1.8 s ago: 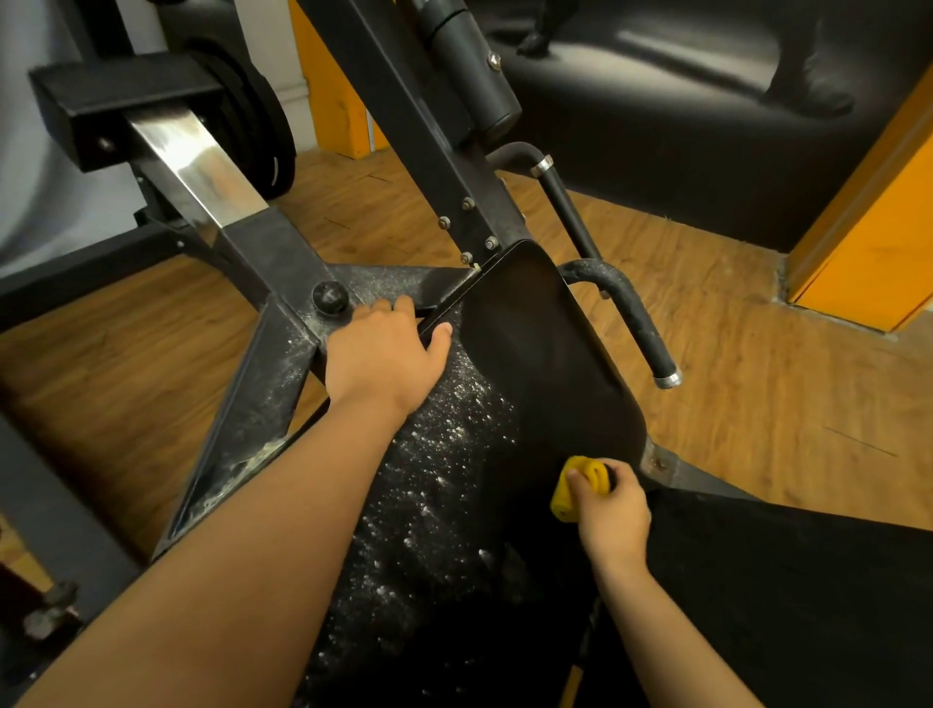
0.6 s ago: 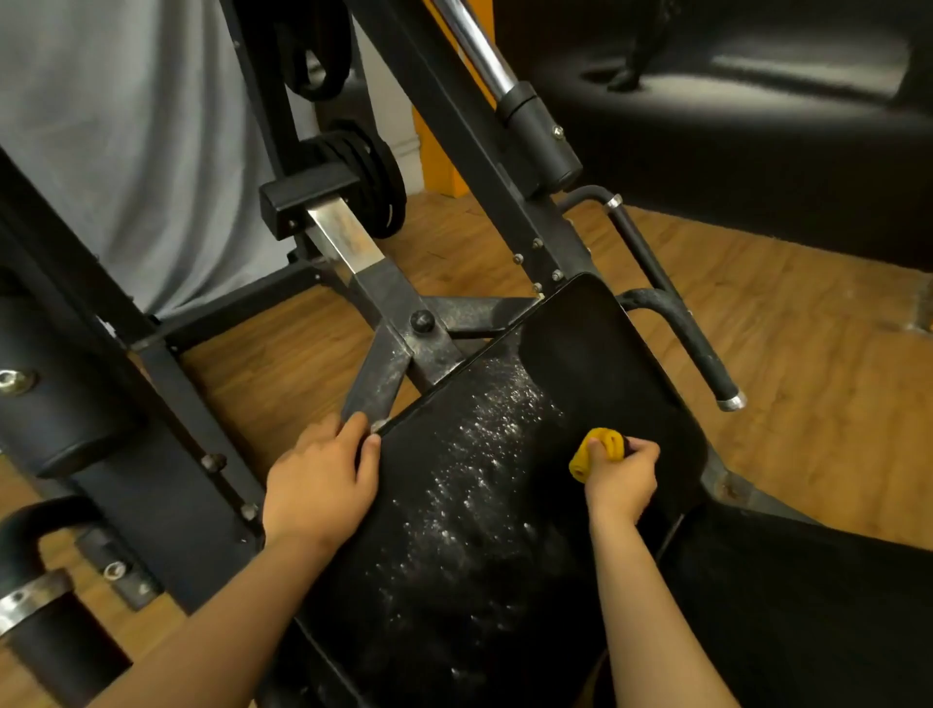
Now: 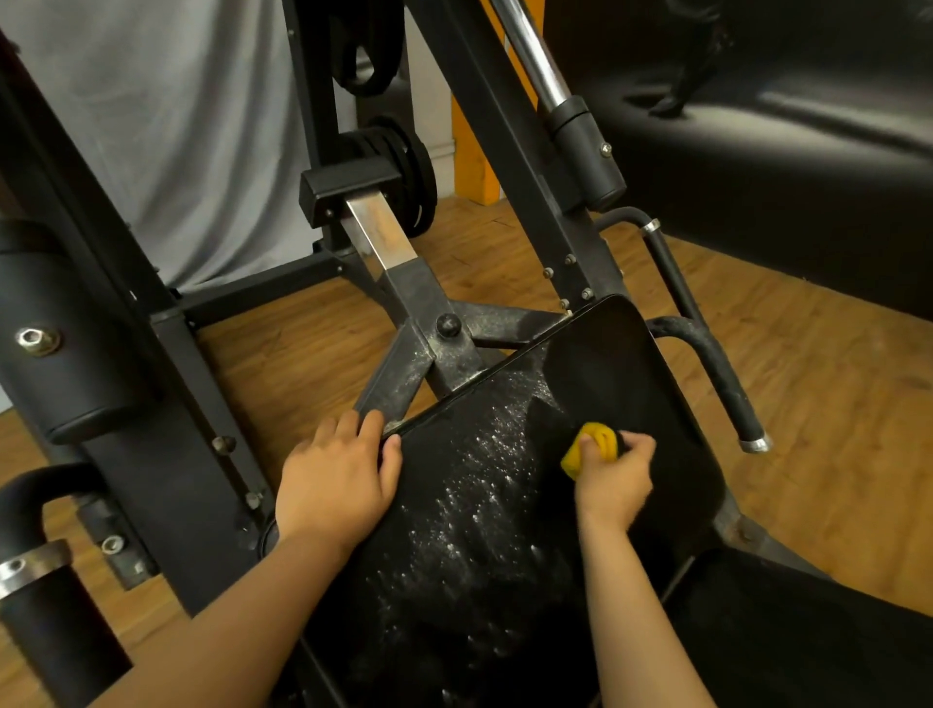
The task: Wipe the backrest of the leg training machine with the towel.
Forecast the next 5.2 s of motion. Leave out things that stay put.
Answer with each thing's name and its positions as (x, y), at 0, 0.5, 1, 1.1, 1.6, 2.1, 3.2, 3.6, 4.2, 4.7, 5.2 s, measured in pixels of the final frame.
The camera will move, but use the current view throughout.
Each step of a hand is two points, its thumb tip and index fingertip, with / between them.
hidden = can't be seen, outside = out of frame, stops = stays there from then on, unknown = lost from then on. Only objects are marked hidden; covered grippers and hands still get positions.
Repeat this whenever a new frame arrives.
folded yellow towel with black trim: (589, 447) (569, 415) (541, 394) (519, 403) (552, 343) (510, 389) (568, 465) (531, 481) (524, 539) (576, 556) (622, 591)
right hand: (591, 436)/(617, 437) (565, 403)/(590, 392) (525, 390)/(540, 365) (504, 403)/(516, 376) (544, 345)/(550, 325) (500, 383)/(508, 367) (570, 451)/(594, 450) (527, 468)/(550, 465) (519, 527)/(545, 523) (579, 539)/(600, 543) (613, 575)/(636, 572)

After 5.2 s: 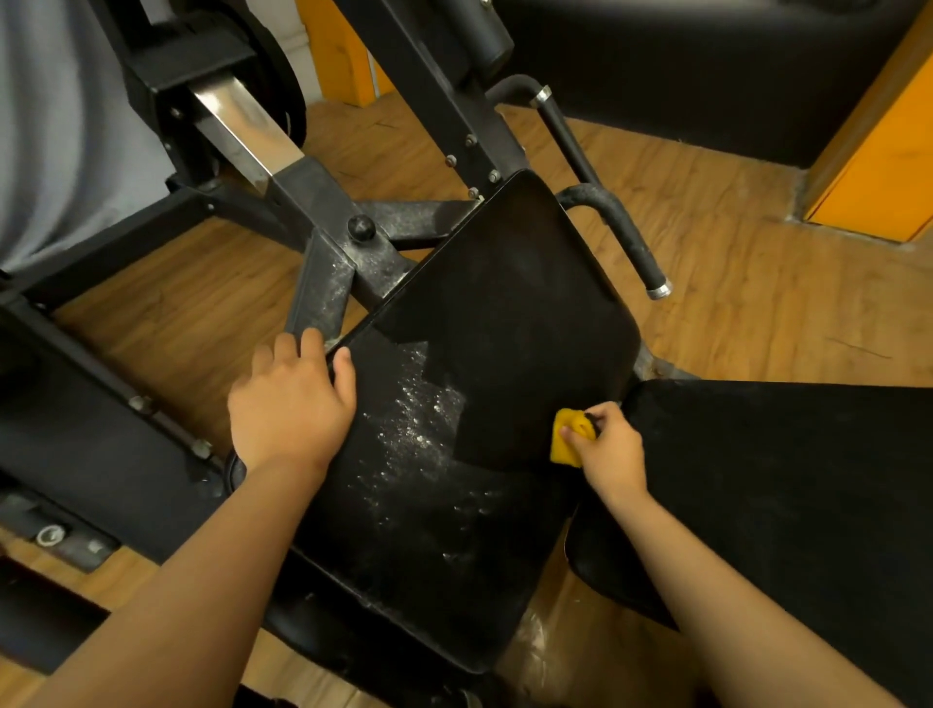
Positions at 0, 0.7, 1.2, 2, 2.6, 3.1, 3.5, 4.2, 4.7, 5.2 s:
folded yellow towel with black trim: (573, 435) (603, 394) (565, 475) (531, 497) (512, 475) (520, 467) (432, 533) (438, 475) (407, 461) (403, 478)
left hand: (338, 353)/(306, 366) (337, 354)/(306, 366) (335, 353)/(304, 360) (337, 351)/(305, 358) (337, 351)/(304, 353) (337, 352)/(305, 357) (339, 352)/(307, 357) (340, 351)/(308, 361) (338, 350)/(308, 363) (253, 474)/(229, 456)
right hand: (564, 424)/(582, 417) (604, 399)/(607, 382) (558, 482)/(564, 458) (523, 499)/(528, 481) (498, 471)/(515, 450) (509, 456)/(521, 435) (416, 532)/(419, 503) (430, 476)/(427, 444) (396, 461)/(397, 429) (386, 471)/(398, 443)

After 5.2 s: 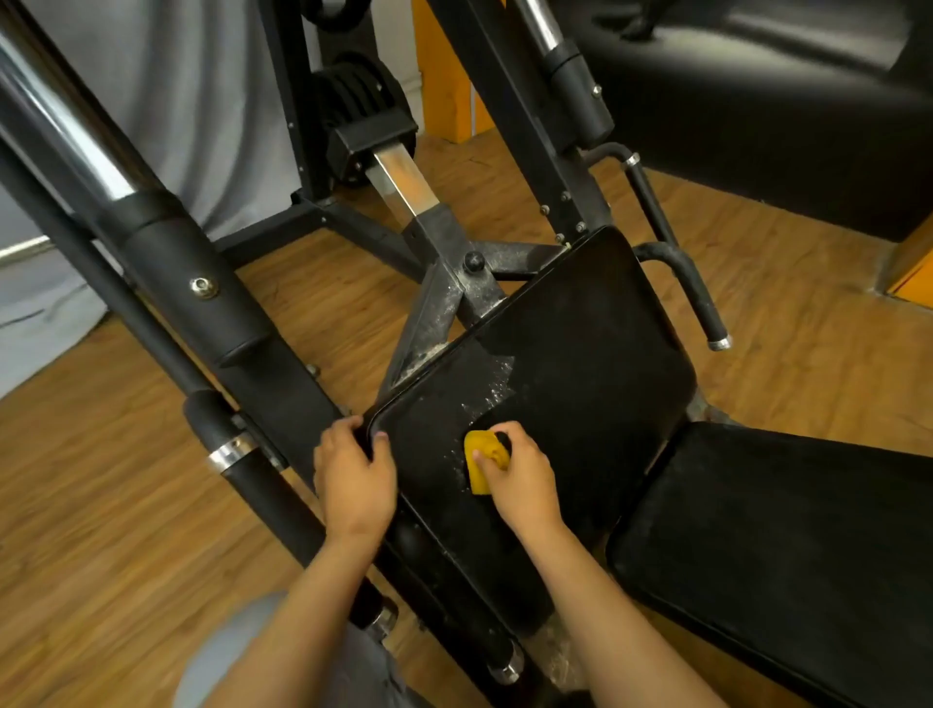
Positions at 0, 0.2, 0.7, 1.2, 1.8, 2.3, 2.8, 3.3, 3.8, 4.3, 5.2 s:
folded yellow towel with black trim: (485, 458) (498, 447) (484, 416) (538, 356) (510, 344) (448, 392) (473, 355) (425, 389) (414, 394) (407, 456) (390, 444)
left hand: (382, 434)/(364, 418) (395, 461)/(359, 444) (398, 459)/(357, 445) (399, 457)/(358, 442) (399, 458)/(358, 442) (399, 459)/(360, 444) (398, 456)/(362, 441) (377, 458)/(356, 441) (373, 458)/(359, 441) (368, 466)/(357, 443) (375, 493)/(365, 465)
right hand: (474, 450)/(485, 432) (489, 438)/(497, 419) (474, 411)/(483, 393) (532, 348)/(545, 334) (504, 336)/(514, 319) (438, 387)/(440, 365) (462, 351)/(469, 333) (414, 381)/(420, 357) (404, 389)/(401, 363) (392, 457)/(388, 426) (373, 443)/(380, 422)

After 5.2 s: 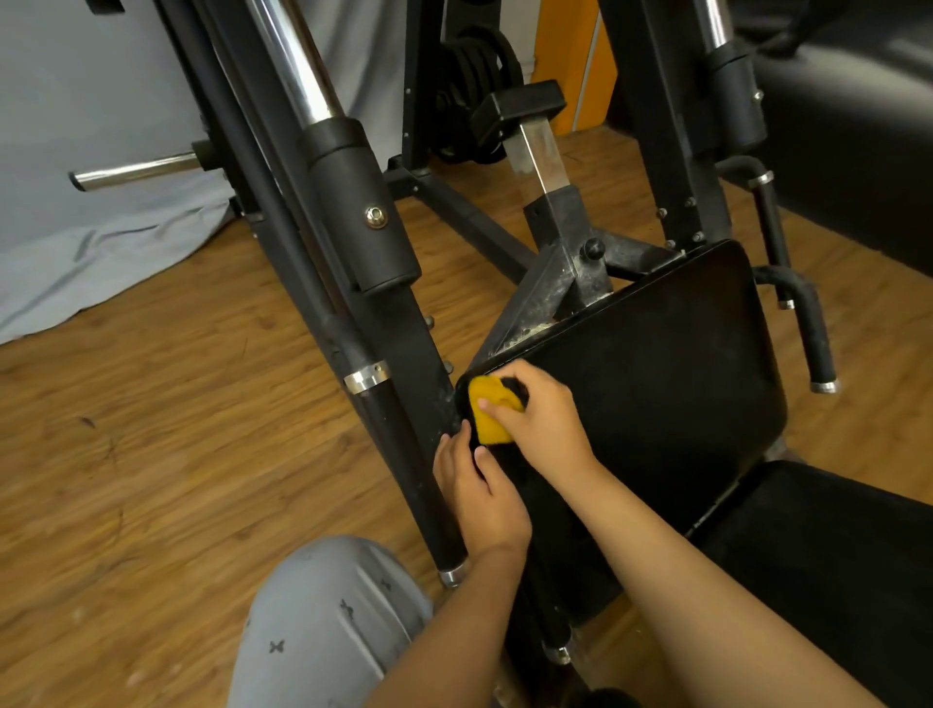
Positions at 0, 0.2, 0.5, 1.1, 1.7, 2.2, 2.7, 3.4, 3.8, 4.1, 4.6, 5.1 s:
folded yellow towel with black trim: (496, 406) (496, 417) (525, 474) (541, 367) (573, 481) (561, 503) (541, 499) (575, 572) (619, 625) (604, 603) (586, 614) (582, 533)
left hand: (471, 450)/(461, 422) (472, 451)/(462, 420) (472, 451)/(464, 421) (480, 450)/(467, 421) (477, 450)/(464, 423) (485, 452)/(464, 421) (505, 451)/(465, 421) stops
right hand: (480, 402)/(490, 383) (480, 413)/(487, 396) (509, 482)/(507, 463) (529, 357)/(536, 341) (571, 466)/(582, 465) (554, 492)/(568, 491) (531, 492)/(547, 490) (566, 562)/(582, 561) (618, 621)/(635, 621) (595, 595)/(611, 587) (576, 610)/(596, 616) (577, 526)/(596, 513)

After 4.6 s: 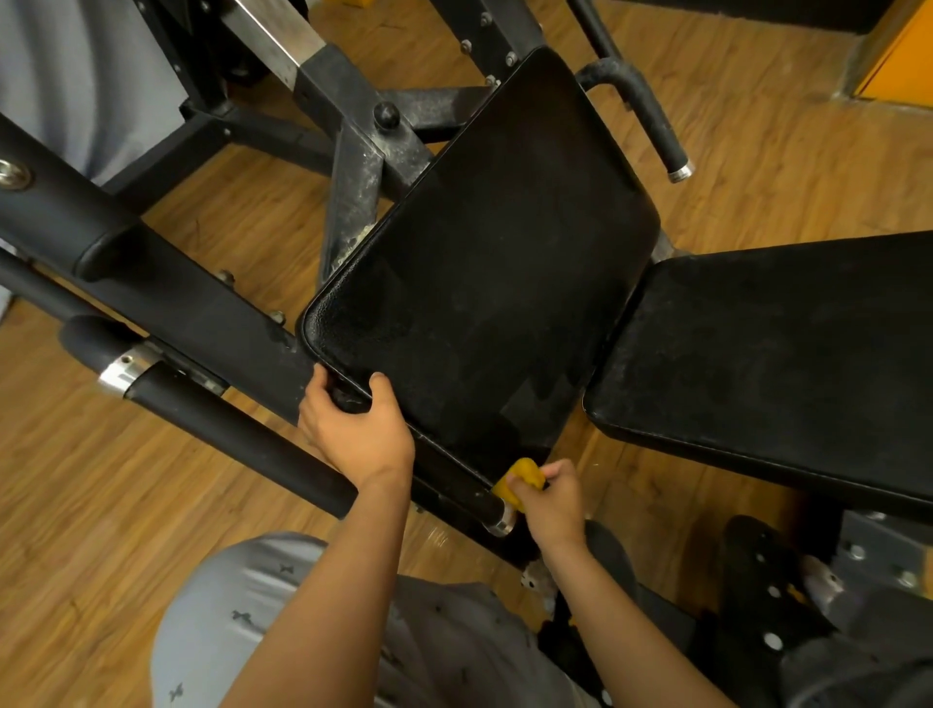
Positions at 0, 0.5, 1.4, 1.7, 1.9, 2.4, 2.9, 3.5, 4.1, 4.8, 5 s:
folded yellow towel with black trim: (520, 480) (483, 416) (534, 409) (547, 419) (533, 381) (547, 405) (536, 331) (603, 365) (662, 418) (652, 344) (657, 337)
left hand: (369, 371)/(317, 362) (368, 370)/(317, 362) (366, 374)/(315, 363) (365, 373)/(318, 363) (364, 374)/(317, 363) (365, 372)/(317, 363) (365, 377)/(318, 366) (444, 372)/(393, 339) (708, 450)/(672, 414) (625, 322)/(614, 291) (610, 375)/(629, 296)
right hand: (510, 482)/(530, 478) (475, 412)/(490, 392) (532, 403)/(548, 392) (547, 412)/(562, 401) (531, 372)/(547, 359) (550, 397)/(563, 384) (539, 321)/(553, 316) (598, 363)/(616, 332) (669, 428)/(687, 407) (676, 380)/(683, 298) (709, 355)/(704, 287)

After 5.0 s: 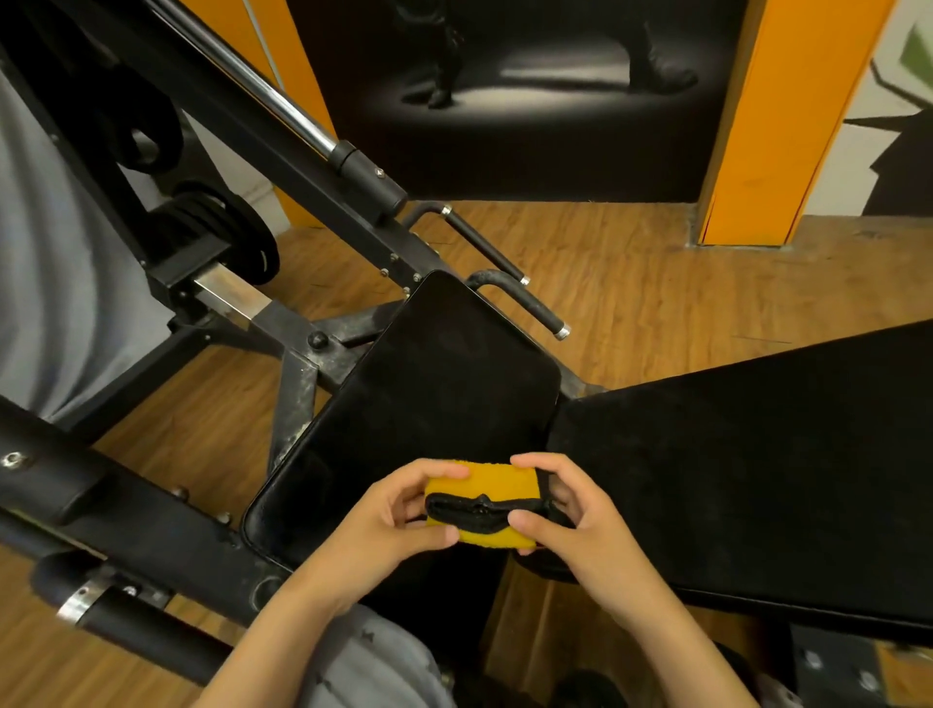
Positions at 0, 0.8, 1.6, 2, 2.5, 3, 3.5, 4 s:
folded yellow towel with black trim: (485, 504) (497, 496) (445, 516) (440, 520) (449, 528) (472, 505) (484, 515) (513, 465)
left hand: (461, 538)/(470, 472) (476, 518)/(467, 494) (424, 507)/(437, 500) (414, 528)/(443, 506) (418, 544)/(455, 528) (444, 529)/(477, 515) (466, 522)/(491, 519) (494, 468)/(512, 463)
right hand: (510, 516)/(509, 462) (518, 521)/(517, 505) (458, 538)/(481, 511) (446, 537)/(455, 521) (549, 548)/(541, 492) (557, 534)/(557, 488) (548, 513)/(549, 471) (550, 493)/(549, 452)

